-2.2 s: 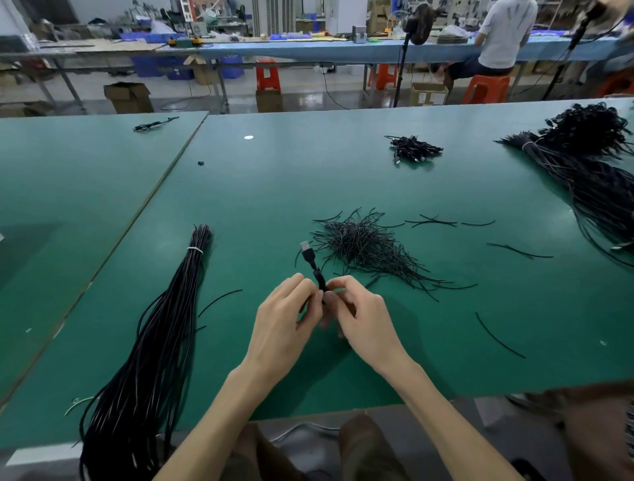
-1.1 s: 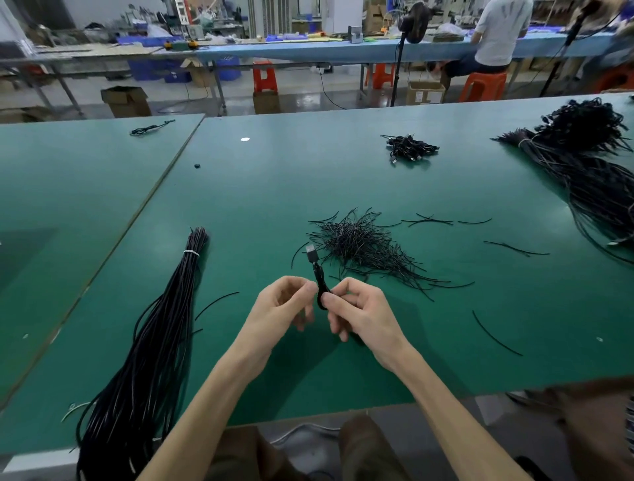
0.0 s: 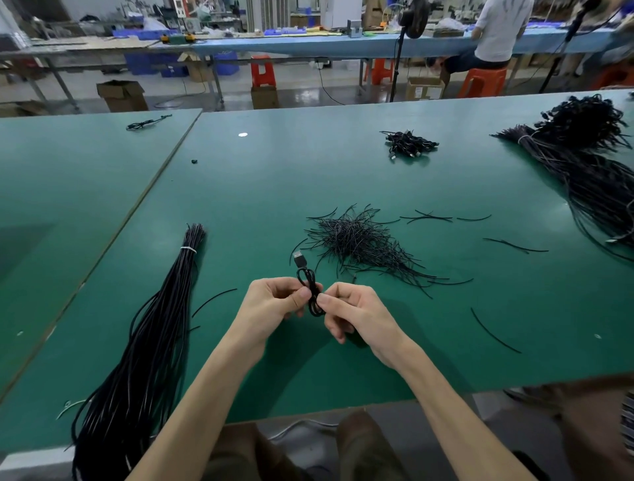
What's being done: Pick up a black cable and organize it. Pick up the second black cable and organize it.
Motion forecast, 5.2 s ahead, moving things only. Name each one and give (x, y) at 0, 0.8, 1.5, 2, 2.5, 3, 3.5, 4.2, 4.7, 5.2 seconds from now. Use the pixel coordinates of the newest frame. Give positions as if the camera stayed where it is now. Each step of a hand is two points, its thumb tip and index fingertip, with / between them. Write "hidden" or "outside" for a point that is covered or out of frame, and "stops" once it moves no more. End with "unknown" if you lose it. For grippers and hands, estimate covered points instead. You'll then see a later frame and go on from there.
black USB cable: (313, 292) (313, 286) (310, 291) (311, 292) (292, 262) (363, 221) (435, 237) (416, 239) stops
left hand: (312, 290)/(318, 290) (316, 286)/(320, 294) (310, 292)/(311, 305) (314, 288)/(311, 305) (285, 256)/(301, 257) (367, 215)/(375, 225) (440, 235)/(422, 237) (194, 269)/(183, 258) (180, 270)/(167, 272) (178, 266)/(176, 274)
right hand: (319, 298)/(323, 311) (310, 297)/(311, 317) (310, 299)/(309, 325) (313, 294)/(310, 332) (346, 270)/(337, 290) (300, 320)/(306, 326) (317, 333)/(321, 321) (300, 317)/(299, 318) (306, 316)/(303, 317) (306, 315)/(304, 315)

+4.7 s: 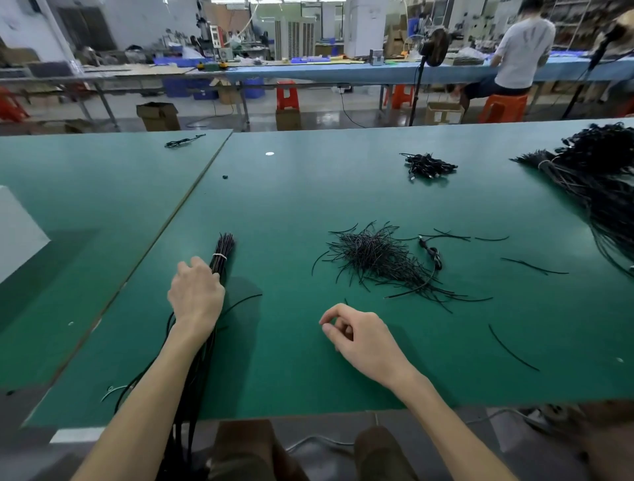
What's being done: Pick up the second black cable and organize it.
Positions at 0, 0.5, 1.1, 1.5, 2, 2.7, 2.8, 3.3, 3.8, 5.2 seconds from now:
black USB cable: hidden hidden (348, 312) (308, 332) (361, 303) (334, 268) (329, 270) (303, 262) (313, 276) (317, 297)
left hand: (212, 276)/(200, 278) (210, 272)/(209, 279) (342, 316)/(337, 322) (327, 303)/(328, 314) (370, 267)/(371, 275) (322, 254)/(331, 256) (319, 253)/(327, 252) (292, 256)/(300, 253) (304, 263)/(318, 261) (319, 259)/(313, 287)
right hand: (327, 324)/(324, 325) (327, 323)/(325, 324) (367, 288)/(355, 306) (365, 286)/(349, 303) (362, 292)/(355, 311) (365, 290)/(357, 306) (353, 294)/(344, 304) (342, 310)/(335, 310) (372, 291)/(366, 295) (393, 278)/(368, 274)

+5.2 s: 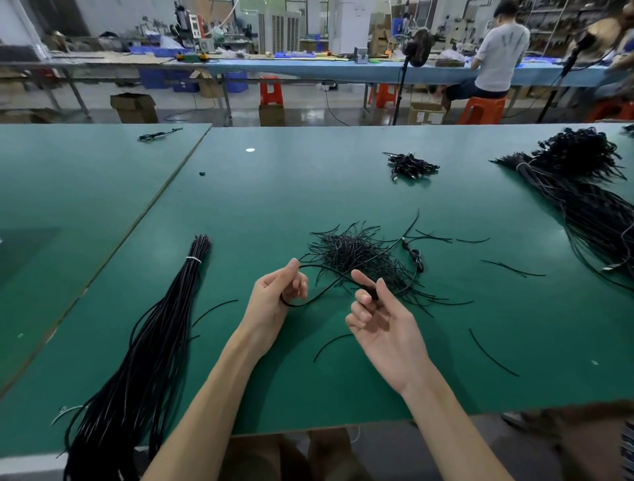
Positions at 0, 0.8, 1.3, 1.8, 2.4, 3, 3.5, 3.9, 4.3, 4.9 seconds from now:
black USB cable: (295, 301) (295, 325) (316, 319) (333, 319) (296, 308) (317, 309) (308, 318) (305, 315) (306, 315) (336, 305)
left hand: (298, 261)/(292, 291) (317, 285)/(339, 312) (329, 313)/(352, 319) (345, 309)/(360, 324) (288, 264)/(303, 262) (293, 261)/(314, 267) (270, 251)/(302, 264) (276, 254)/(290, 263) (265, 250)/(278, 271) (331, 293)/(324, 307)
right hand: (374, 281)/(348, 277) (365, 284)/(353, 284) (368, 283)/(370, 295) (351, 289)/(329, 305) (298, 340)/(296, 336) (338, 300)/(347, 324) (315, 333)/(327, 345) (318, 322)/(329, 339) (319, 313)/(324, 332) (343, 301)/(341, 292)

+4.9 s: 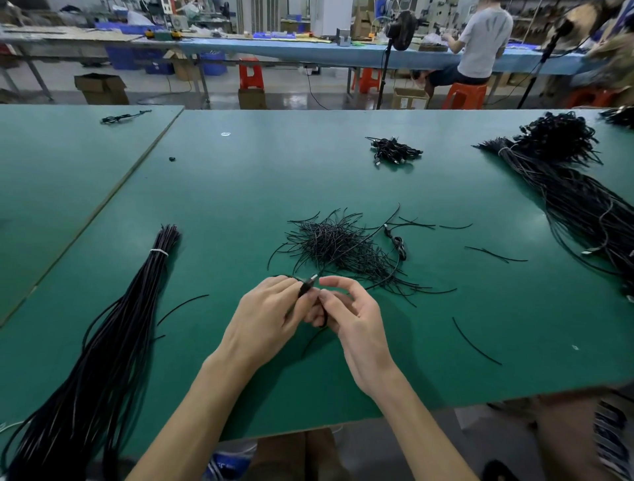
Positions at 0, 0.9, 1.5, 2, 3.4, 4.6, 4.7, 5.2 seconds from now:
black USB cable: (315, 300) (257, 294) (298, 282) (270, 279) (291, 281) (287, 284) (289, 284) (305, 296)
left hand: (308, 287)/(302, 302) (226, 240)/(222, 273) (311, 290)/(317, 285) (241, 241)/(259, 254) (305, 283)/(318, 295) (266, 252)/(259, 293) (269, 251)/(259, 299) (287, 260)/(286, 304)
right hand: (322, 295)/(320, 286) (290, 322)/(286, 309) (317, 297)/(320, 285) (285, 315)/(281, 331) (314, 298)/(309, 289) (292, 316)/(292, 296) (294, 311)/(293, 299) (318, 295)/(311, 306)

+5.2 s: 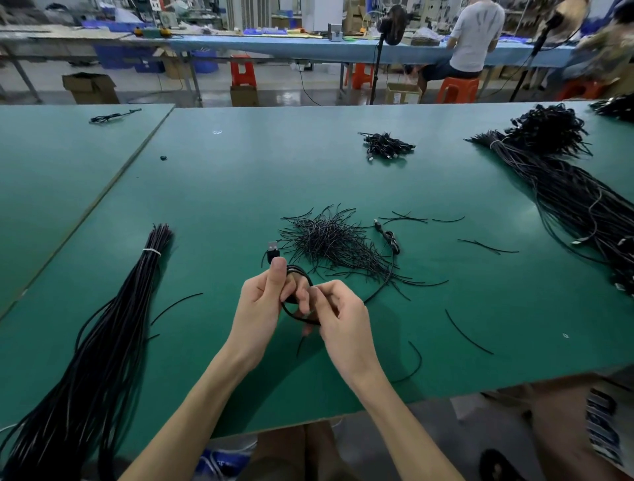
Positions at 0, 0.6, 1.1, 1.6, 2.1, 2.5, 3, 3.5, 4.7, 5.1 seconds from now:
black USB cable: (299, 292) (304, 292) (297, 281) (305, 287) (302, 290) (288, 292) (289, 288) (303, 279) (342, 262) (326, 268)
left hand: (280, 256)/(280, 299) (285, 268)/(293, 297) (282, 269)/(288, 293) (297, 277)/(296, 281) (295, 284)/(303, 282) (278, 285)/(288, 290) (287, 281)/(294, 288) (304, 275)/(307, 277) (314, 266)/(304, 275) (327, 280)/(319, 287)
right hand: (312, 290)/(306, 301) (323, 281)/(309, 304) (282, 305)/(311, 263) (308, 294)/(313, 270) (311, 295)/(302, 282) (293, 302)/(301, 307) (299, 293)/(304, 313) (312, 285)/(311, 306) (346, 269)/(335, 287) (335, 274)/(328, 294)

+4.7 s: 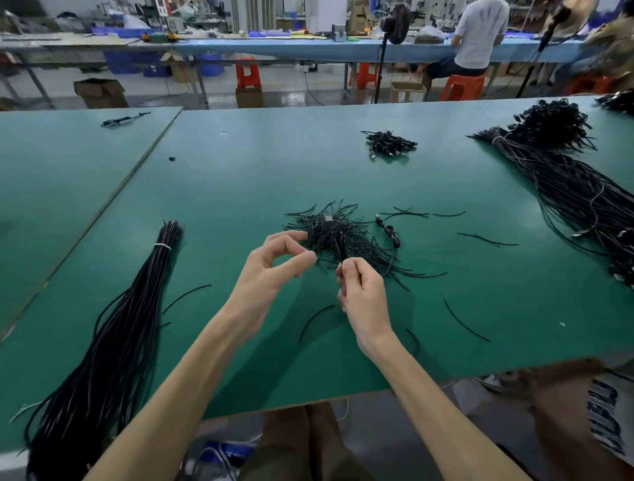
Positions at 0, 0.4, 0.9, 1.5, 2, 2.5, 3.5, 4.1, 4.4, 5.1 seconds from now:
black USB cable: (343, 255) (328, 260) (319, 262) (321, 264) (313, 269) (312, 269) (308, 270) (307, 272) (311, 272) (322, 269)
left hand: (315, 257)/(305, 265) (328, 271)/(321, 277) (314, 277)/(306, 280) (316, 285)/(306, 287) (309, 288)/(303, 288) (314, 282)/(313, 268) (309, 276)/(310, 281) (308, 276)/(303, 287) (311, 276)/(307, 293) (310, 280)/(313, 276)
right hand: (347, 261)/(337, 278) (336, 266)/(329, 285) (328, 269)/(326, 290) (325, 269)/(322, 289) (319, 272)/(307, 282) (320, 274)/(315, 292) (318, 275)/(312, 294) (312, 270)/(306, 293) (319, 267)/(319, 298) (329, 263)/(328, 292)

